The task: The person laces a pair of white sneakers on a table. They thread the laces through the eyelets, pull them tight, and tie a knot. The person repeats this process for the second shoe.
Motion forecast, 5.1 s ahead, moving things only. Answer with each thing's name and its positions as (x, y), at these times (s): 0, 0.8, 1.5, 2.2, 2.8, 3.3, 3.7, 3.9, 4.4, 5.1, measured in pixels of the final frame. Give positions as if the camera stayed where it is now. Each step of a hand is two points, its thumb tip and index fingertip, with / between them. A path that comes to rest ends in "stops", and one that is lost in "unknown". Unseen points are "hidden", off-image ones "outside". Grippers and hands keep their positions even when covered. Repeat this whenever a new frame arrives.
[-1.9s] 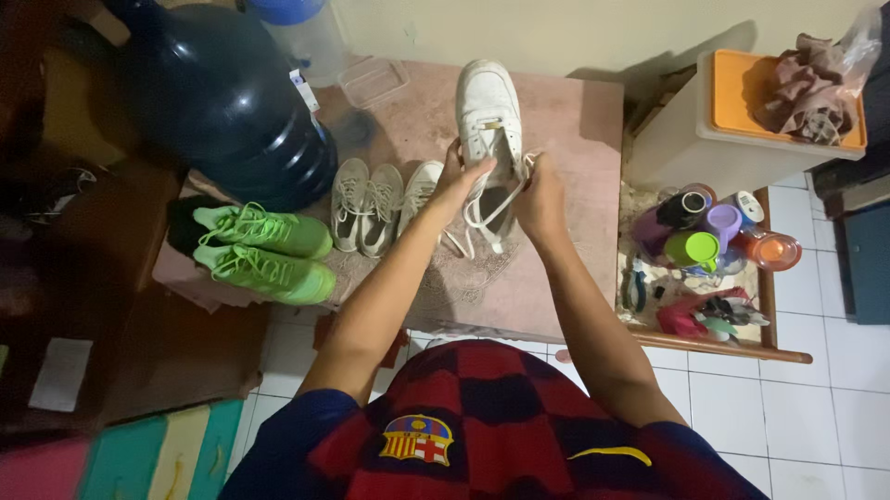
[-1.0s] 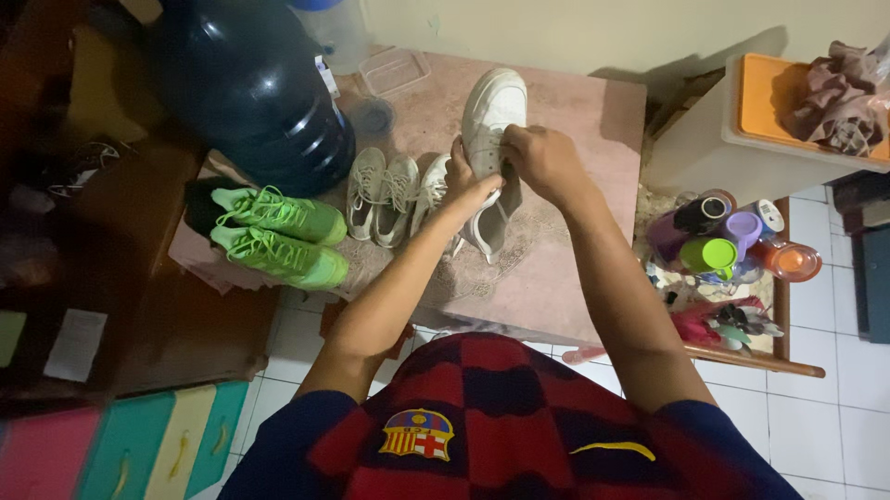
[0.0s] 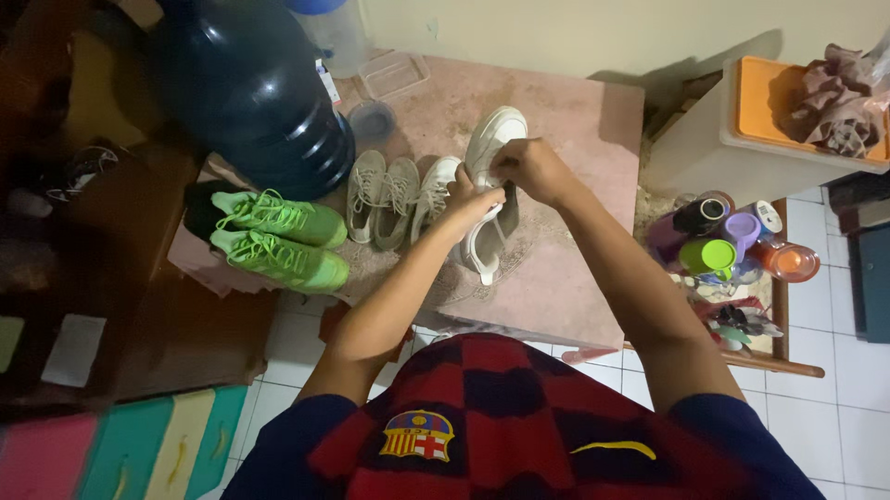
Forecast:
white sneaker with white lace: (491, 181) (489, 189) (488, 198) (479, 161) (475, 156) (467, 152) (470, 155) (471, 156) (469, 158) (447, 142)
left hand: (502, 199)/(457, 165) (494, 190)/(498, 188) (491, 196)/(484, 190) (473, 162)/(469, 152) (475, 162)/(465, 149) (460, 159)/(461, 152) (465, 166)/(464, 153) (467, 165)/(460, 150) (466, 165)/(465, 154) (444, 153)/(430, 143)
right hand: (500, 173)/(495, 165) (500, 193)/(499, 176) (494, 197)/(494, 187) (509, 204)/(514, 193) (487, 181)/(493, 170) (513, 207)/(513, 206) (543, 197)/(543, 181) (497, 193)/(515, 168) (495, 200)/(516, 177) (542, 246)/(548, 239)

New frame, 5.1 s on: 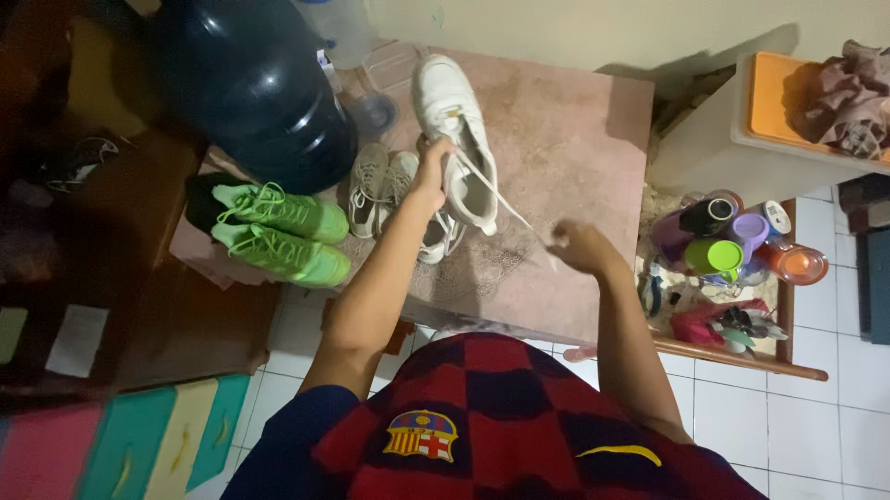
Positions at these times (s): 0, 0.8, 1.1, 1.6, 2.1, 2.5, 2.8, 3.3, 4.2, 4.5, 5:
white sneaker with white lace: (455, 132) (484, 147) (476, 145) (496, 151) (505, 144) (501, 145) (507, 142) (510, 130) (511, 133) (513, 137) (510, 193)
left hand: (452, 144)/(438, 133) (481, 168)/(468, 141) (475, 163)/(460, 139) (486, 173)/(478, 134) (490, 144)/(486, 140) (482, 138)/(477, 136) (485, 143)/(481, 138) (504, 189)/(487, 173) (506, 186)/(498, 179) (487, 181)/(475, 163) (468, 194)/(465, 210)
right hand: (549, 241)/(555, 234) (493, 170)/(492, 158) (499, 211)/(495, 204) (508, 180)/(533, 126) (513, 166)/(545, 111) (521, 167)/(539, 118) (524, 163)/(544, 113) (516, 157)/(550, 108) (512, 157)/(551, 113) (522, 156)/(555, 115) (523, 185)/(529, 171)

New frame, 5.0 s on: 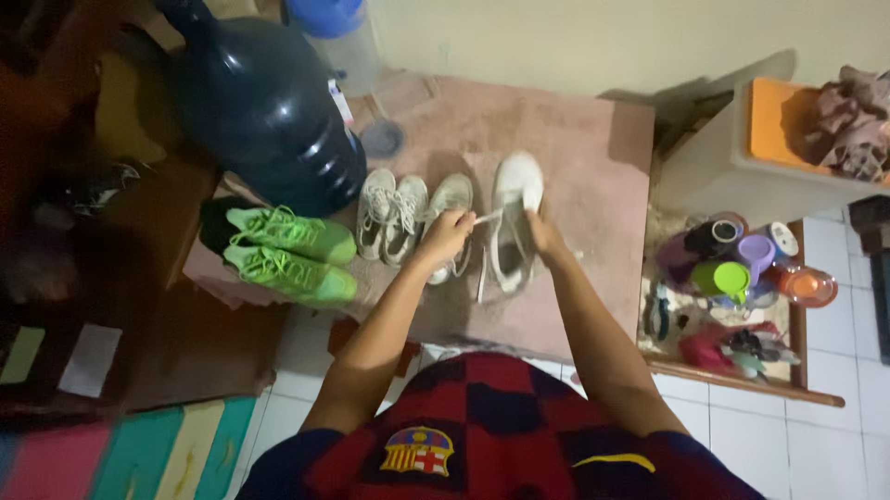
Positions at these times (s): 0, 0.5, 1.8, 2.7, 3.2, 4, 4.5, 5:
white sneaker with white lace: (515, 214) (506, 257) (510, 265) (507, 252) (501, 251) (493, 169) (483, 173) (491, 197)
left hand: (473, 215)/(470, 231) (480, 197)/(477, 215) (519, 218)/(516, 215) (516, 243)/(512, 234) (513, 244)/(500, 234) (488, 181)/(494, 162) (485, 189)/(488, 167) (487, 194)/(498, 180)
right hand: (527, 207)/(532, 193) (516, 237)/(524, 233) (533, 207)/(523, 210) (589, 198)/(584, 192) (553, 213)/(552, 213) (518, 166)/(523, 161) (502, 171)/(503, 166) (503, 182)/(508, 183)

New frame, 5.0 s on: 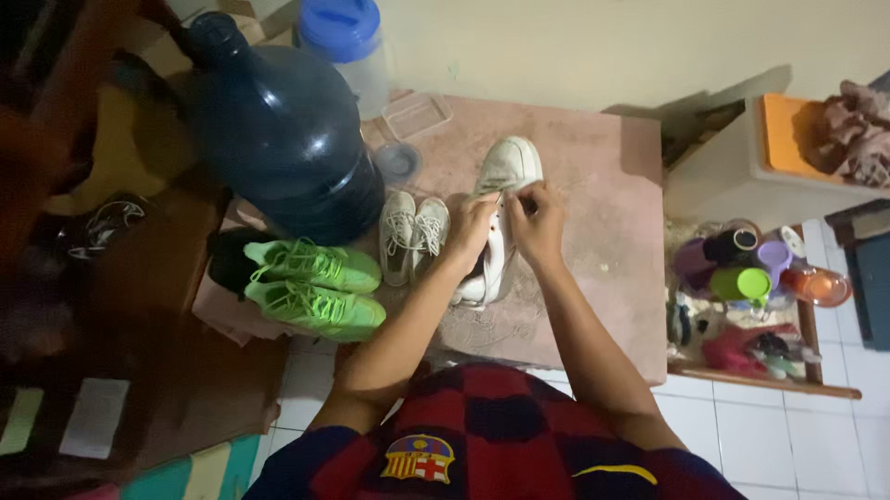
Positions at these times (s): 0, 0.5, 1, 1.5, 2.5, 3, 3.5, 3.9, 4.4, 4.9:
white sneaker with white lace: (498, 211) (502, 214) (506, 213) (497, 234) (488, 188) (475, 181) (468, 179) (453, 177) stops
left hand: (493, 208)/(503, 194) (502, 208)/(506, 205) (515, 224)/(511, 228) (498, 218)/(499, 211) (495, 206)/(465, 170) (478, 206)/(443, 168) (479, 217)/(434, 174) (465, 217)/(420, 175) (449, 219)/(413, 168) (455, 222)/(415, 169)
right hand: (510, 196)/(515, 197) (502, 248)/(513, 208) (524, 230)/(529, 207) (520, 235)/(516, 232) (507, 212)/(502, 175) (525, 239)/(521, 251) (511, 215)/(527, 197) (500, 222)/(513, 226) (519, 240)/(522, 214) (493, 230)/(499, 239)

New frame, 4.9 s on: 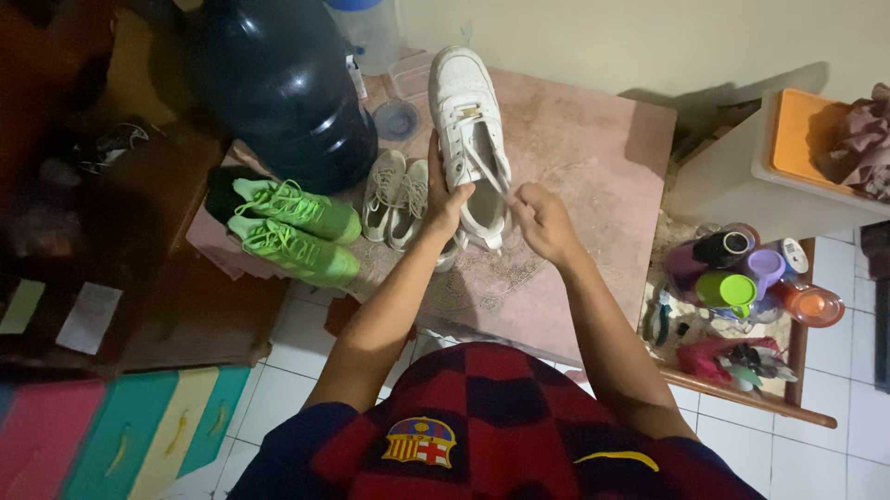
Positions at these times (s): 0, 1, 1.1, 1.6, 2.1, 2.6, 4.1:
white sneaker with white lace: (470, 139) (519, 141) (521, 134) (531, 132) (528, 145) (520, 191) (498, 230)
left hand: (471, 188)/(436, 129) (507, 187)/(496, 169) (514, 190)/(505, 177) (518, 175)/(509, 168) (490, 196)/(500, 211) (492, 217)/(500, 218) (529, 233)/(516, 215)
right hand: (508, 200)/(513, 211) (529, 175)/(551, 138) (529, 176)/(554, 137) (526, 178)/(559, 139) (537, 190)/(559, 148) (528, 214)/(544, 184) (567, 202)/(561, 191)

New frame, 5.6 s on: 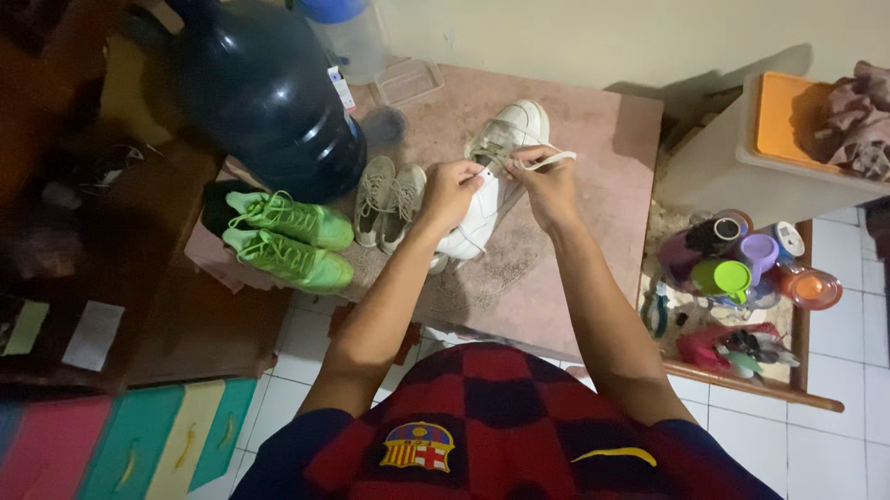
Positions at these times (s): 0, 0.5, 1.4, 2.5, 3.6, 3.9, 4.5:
white sneaker with white lace: (491, 178) (498, 184) (495, 190) (492, 221) (504, 238) (499, 222) (481, 111)
left hand: (482, 180)/(483, 171) (485, 178)/(489, 169) (487, 181)/(489, 176) (497, 230)/(491, 226) (497, 259)/(478, 227) (486, 235)/(479, 218) (458, 147)/(450, 116)
right hand: (511, 164)/(516, 159) (507, 169)/(511, 165) (504, 177)/(507, 173) (502, 227)/(510, 207) (518, 215)/(511, 227) (538, 208)/(524, 223) (563, 209)/(559, 211)

